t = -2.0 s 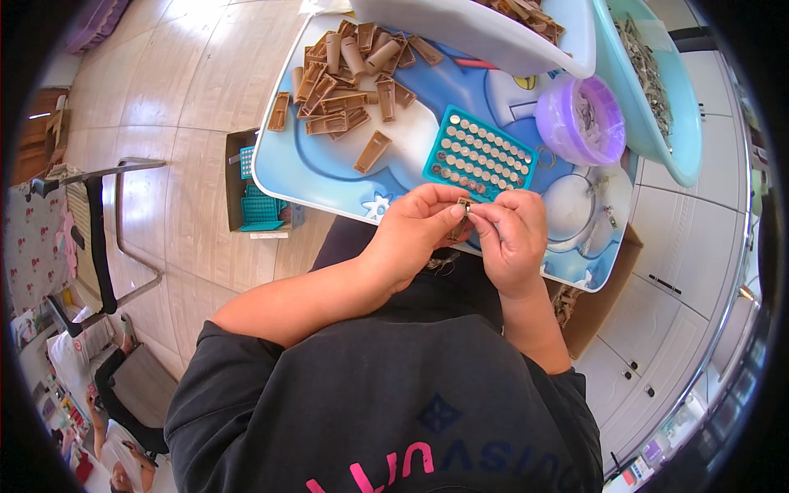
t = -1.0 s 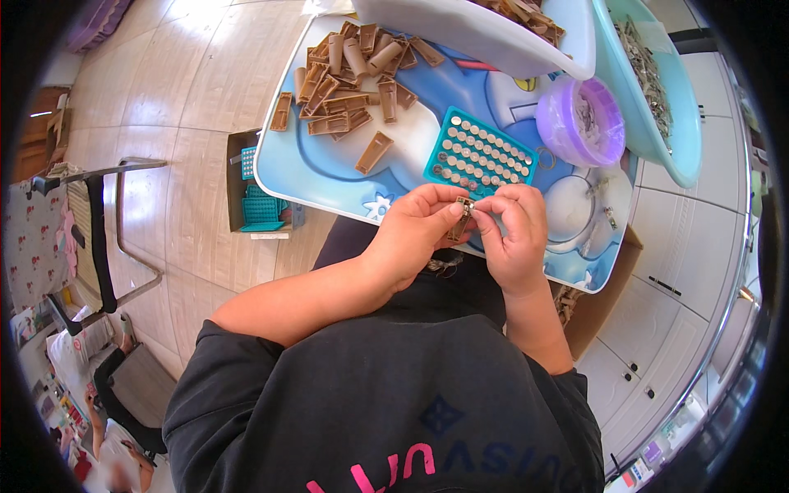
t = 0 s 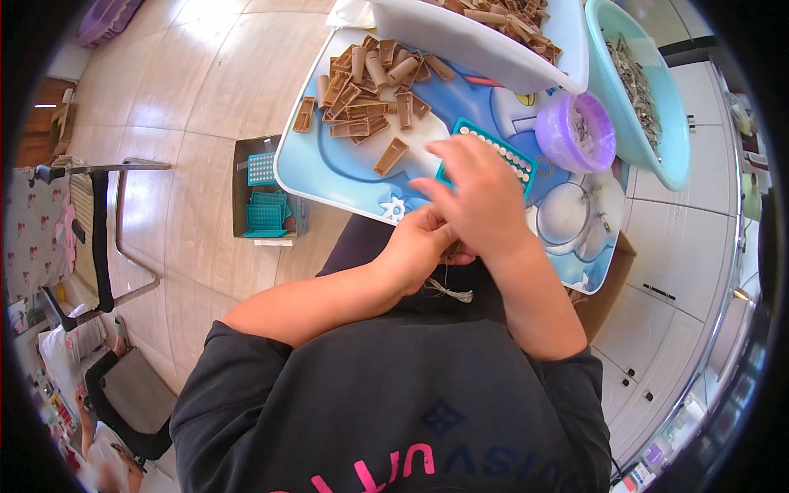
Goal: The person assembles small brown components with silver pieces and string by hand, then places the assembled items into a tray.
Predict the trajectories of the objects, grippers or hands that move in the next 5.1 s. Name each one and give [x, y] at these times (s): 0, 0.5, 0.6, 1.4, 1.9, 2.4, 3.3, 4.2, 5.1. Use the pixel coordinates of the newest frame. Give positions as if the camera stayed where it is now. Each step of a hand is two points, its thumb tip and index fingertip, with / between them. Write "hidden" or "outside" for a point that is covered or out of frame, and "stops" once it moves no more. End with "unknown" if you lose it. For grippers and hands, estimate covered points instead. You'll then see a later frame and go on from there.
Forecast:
brown plastic half shell with LED string: [452, 246] [447, 240] [448, 229] [476, 237] [477, 239] [489, 239] [497, 236] [479, 236] [478, 237]
brown plastic half shell: [391, 157] [426, 161] [464, 167] [481, 235] [481, 237] [492, 235] [498, 232] [479, 234] [478, 234]
left hand: [465, 218]/[472, 217] [460, 213]/[466, 204] [457, 205]/[465, 202] [467, 190]/[494, 213] [468, 194]/[495, 213] [495, 248]/[494, 199] [497, 229]/[501, 229] [484, 212]/[495, 215] [482, 212]/[493, 213]
right hand: [425, 180]/[438, 156] [419, 181]/[433, 147] [449, 186]/[468, 153] [476, 261]/[504, 221] [476, 262]/[500, 224] [494, 255]/[509, 216] [519, 230]/[512, 214] [569, 126]/[567, 116] [600, 129]/[600, 130]

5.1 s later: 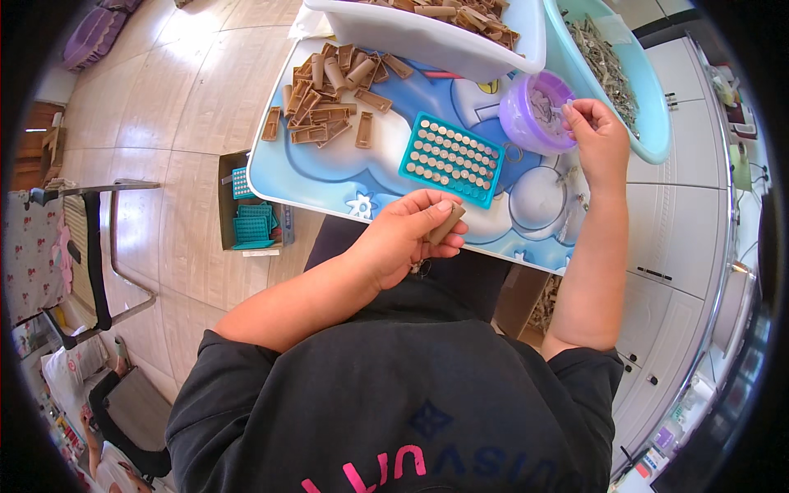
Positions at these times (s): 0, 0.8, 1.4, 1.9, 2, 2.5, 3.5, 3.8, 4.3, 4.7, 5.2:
brown plastic half shell with LED string: [445, 227] [452, 223] [451, 232] [454, 235] [455, 236] [459, 239] [463, 241] [459, 248] [584, 300] hidden hidden
brown plastic half shell: [445, 224] [452, 220] [451, 229] [454, 233] [455, 234] [459, 237] [463, 239] [459, 246] [584, 298] hidden hidden
brown plastic half shell: [309, 134] [309, 134] [309, 134] [309, 134] [309, 134] [309, 134] [309, 134] [309, 134] [314, 135] [312, 133] [329, 154]
small clear plastic tab: [565, 110] [518, 191] [472, 220] [473, 223] [473, 224] [476, 225] [478, 225] [477, 239] hidden hidden hidden
left hand: [445, 201]/[459, 202] [446, 201]/[466, 202] [451, 206]/[471, 208] [453, 208]/[473, 212] [455, 208]/[477, 212] [459, 208]/[480, 215] [462, 215]/[480, 219] [464, 216]/[478, 222] [317, 144]/[321, 122] [314, 144]/[309, 129] [349, 165]/[347, 148]
right hand: [564, 107]/[565, 108] [532, 187]/[530, 180] [477, 225]/[484, 222] [476, 233]/[483, 232] [478, 233]/[485, 232] [475, 232]/[483, 231] [478, 227]/[487, 228] [480, 241]/[483, 223] [600, 294]/[598, 284] [587, 277]/[588, 277] [572, 225]/[573, 225]

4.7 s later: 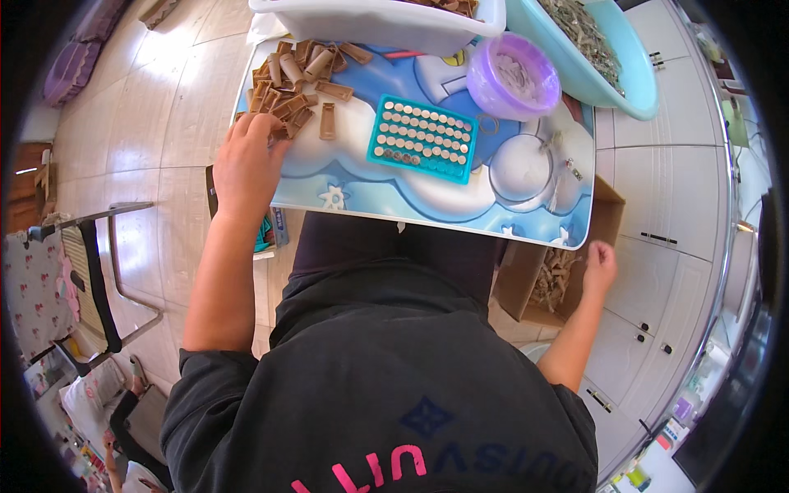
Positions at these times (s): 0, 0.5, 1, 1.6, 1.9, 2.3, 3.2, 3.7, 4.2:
brown plastic half shell: [279, 132] [294, 150] hidden hidden hidden hidden hidden hidden [417, 201]
wire LED string with small circuit board: [567, 173] [557, 180] [545, 187] [537, 189] [538, 193] [546, 189] [531, 196] [511, 211] [429, 249]
wire LED string with small circuit board: [556, 141] [553, 153] [538, 143] [510, 145] [530, 145] [509, 149] [517, 158] [534, 151] [502, 173]
left hand: [282, 143]/[274, 128] [315, 158]/[311, 141] [479, 221]/[484, 204] [504, 215]/[513, 189] [505, 215]/[513, 187] [530, 191]/[528, 187] [522, 186]/[525, 193] [507, 174]/[504, 154] [449, 206]/[453, 211]
right hand: [588, 247]/[589, 247] [563, 193]/[564, 193] [556, 197]/[551, 195] [541, 186]/[545, 179] [550, 184]/[549, 184] [547, 194]/[549, 190] [539, 199]/[540, 198] [566, 202]/[559, 197] [477, 222]/[484, 210]

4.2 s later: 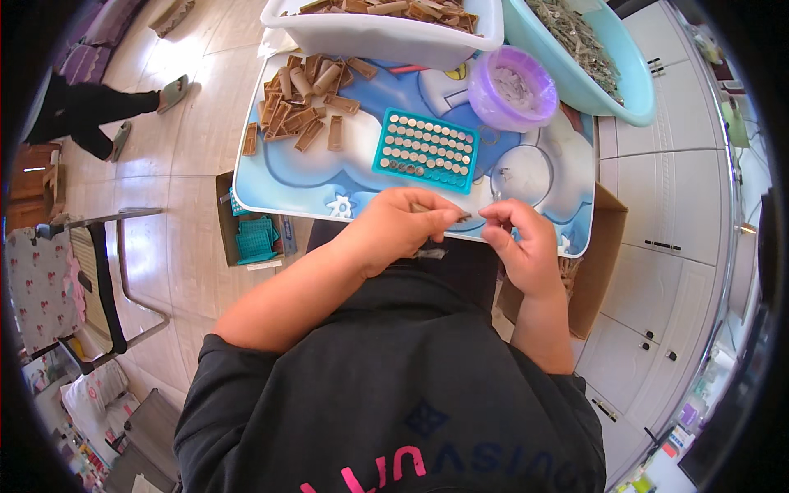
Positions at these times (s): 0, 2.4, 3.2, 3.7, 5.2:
brown plastic half shell: [422, 210] hidden [398, 215] [420, 218] [409, 199]
wire LED string with small circuit board: [432, 251] [452, 205] [409, 291] [422, 208] [394, 254]
wire LED string with small circuit board: [502, 182] [527, 167] stops
left hand: [452, 215]/[457, 220] [440, 230]/[439, 208] [401, 171]/[421, 175] [405, 180]/[438, 183] [401, 177]/[413, 168]
right hand: [479, 231]/[486, 219] [466, 215]/[470, 207] [434, 228]/[435, 220] [435, 206]/[436, 198] [410, 231]/[418, 216]

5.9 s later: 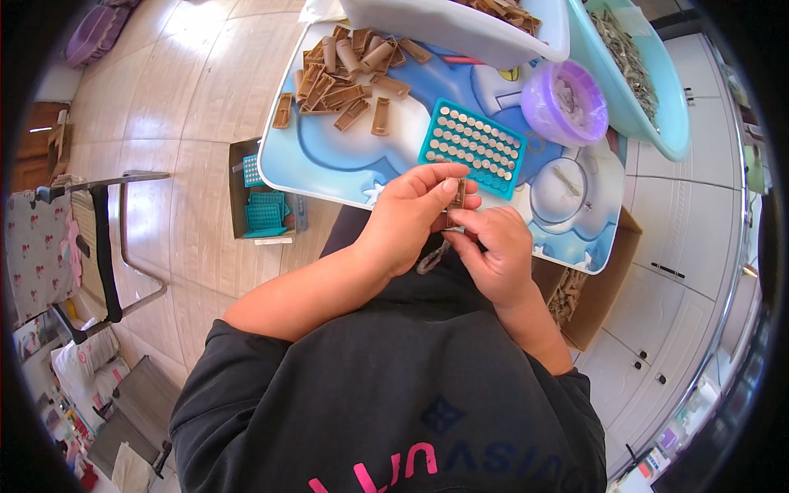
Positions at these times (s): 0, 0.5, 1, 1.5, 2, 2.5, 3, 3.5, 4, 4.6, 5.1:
brown plastic half shell: [455, 201] [445, 208] [450, 209] [446, 205] [441, 204] [440, 204] [441, 200] [440, 204] [421, 203] [424, 217] [462, 220]
brown plastic half shell: [381, 116] [381, 116] [381, 116] [381, 116] [381, 116] [381, 116] [381, 116] [381, 116] [381, 116] [432, 115] [527, 220]
wire LED string with small circuit board: [433, 256] [424, 251] [425, 251] [426, 245] [427, 240] [427, 243] [429, 241] [428, 243] [418, 239] [415, 256] [445, 259]
silver button battery: [508, 176] [509, 173] [506, 177] [452, 200] hidden hidden hidden hidden hidden hidden hidden
silver button battery: hidden hidden hidden hidden [467, 172] [446, 192] [446, 192] hidden hidden hidden hidden
silver button battery: hidden hidden hidden hidden hidden hidden [462, 171] [444, 189] hidden hidden hidden
left hand: [451, 179]/[465, 171] [444, 189]/[457, 178] [446, 192]/[457, 185] [445, 192]/[457, 183] [437, 187]/[450, 180] [437, 186]/[450, 180] [437, 184]/[450, 178] [439, 184]/[449, 180] [420, 179]/[434, 180] [426, 194]/[439, 194] [466, 201]/[478, 202]
right hand: [449, 236]/[460, 215] [507, 186]/[510, 176] [511, 182]/[516, 178] [461, 206]/[468, 201] [473, 175]/[480, 170] [454, 194]/[462, 186] [467, 177]/[474, 171] [450, 190]/[458, 185] [419, 149]/[428, 132] [453, 132]/[453, 125] [537, 205]/[537, 198]

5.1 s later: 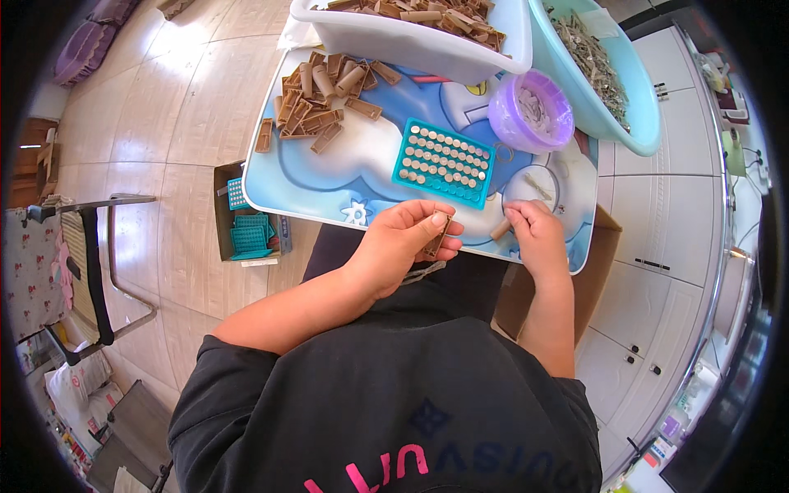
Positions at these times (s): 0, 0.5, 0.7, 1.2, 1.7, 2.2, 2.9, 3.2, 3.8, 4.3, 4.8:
brown plastic half shell: [436, 233] [440, 236] [439, 237] [439, 237] [455, 238] [473, 238] [445, 234] stops
brown plastic half shell: [502, 228] [505, 219] [466, 237] [445, 235] [457, 235] [474, 235] [445, 231] stops
wire LED string with small circuit board: [423, 271] [423, 276] [423, 276] [416, 276] hidden hidden [408, 281] [413, 284] [413, 283] [413, 274] [415, 281]
small clear plastic tab: hidden hidden hidden hidden hidden hidden hidden hidden [529, 172] [463, 226] [464, 227]
left hand: [439, 214]/[451, 215] [442, 214]/[452, 213] [438, 207]/[453, 209] [437, 206]/[457, 209] [454, 249]/[450, 193] [455, 244]/[460, 223] [442, 214]/[459, 212] [428, 208]/[455, 211] [436, 209]/[458, 207] stops
right hand: [511, 213]/[510, 207] [491, 239]/[513, 197] [456, 263]/[482, 206] [441, 261]/[457, 213] [453, 252]/[466, 214] [487, 242]/[486, 220] [543, 124]/[543, 116] [536, 115]/[539, 112] [531, 176]/[536, 171] [471, 233]/[474, 222] [472, 233]/[476, 226]

